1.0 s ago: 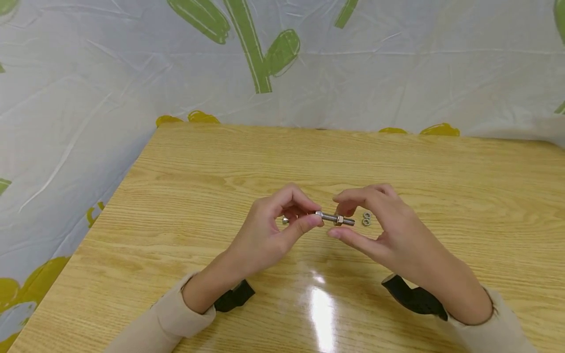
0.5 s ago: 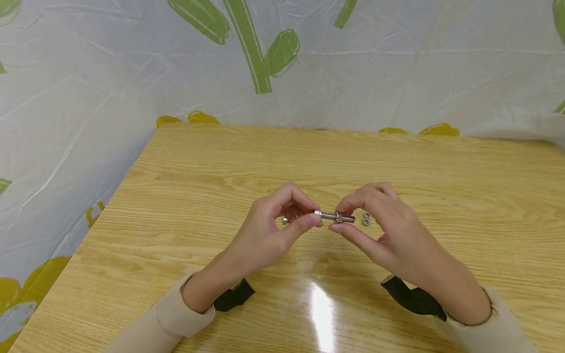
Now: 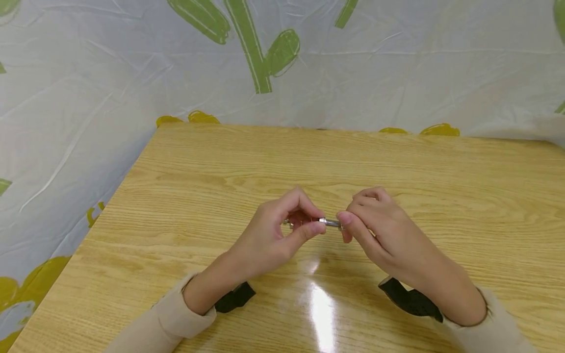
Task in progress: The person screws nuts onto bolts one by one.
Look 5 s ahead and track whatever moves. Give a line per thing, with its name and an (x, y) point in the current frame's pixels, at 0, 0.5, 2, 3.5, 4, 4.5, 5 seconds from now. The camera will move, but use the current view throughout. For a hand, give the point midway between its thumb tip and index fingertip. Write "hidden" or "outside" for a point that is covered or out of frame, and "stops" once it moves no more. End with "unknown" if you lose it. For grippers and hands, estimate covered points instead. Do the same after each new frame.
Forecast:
silver hex nut: (342, 226) (338, 216) stops
right hand: (353, 229) (347, 220) (340, 220) stops

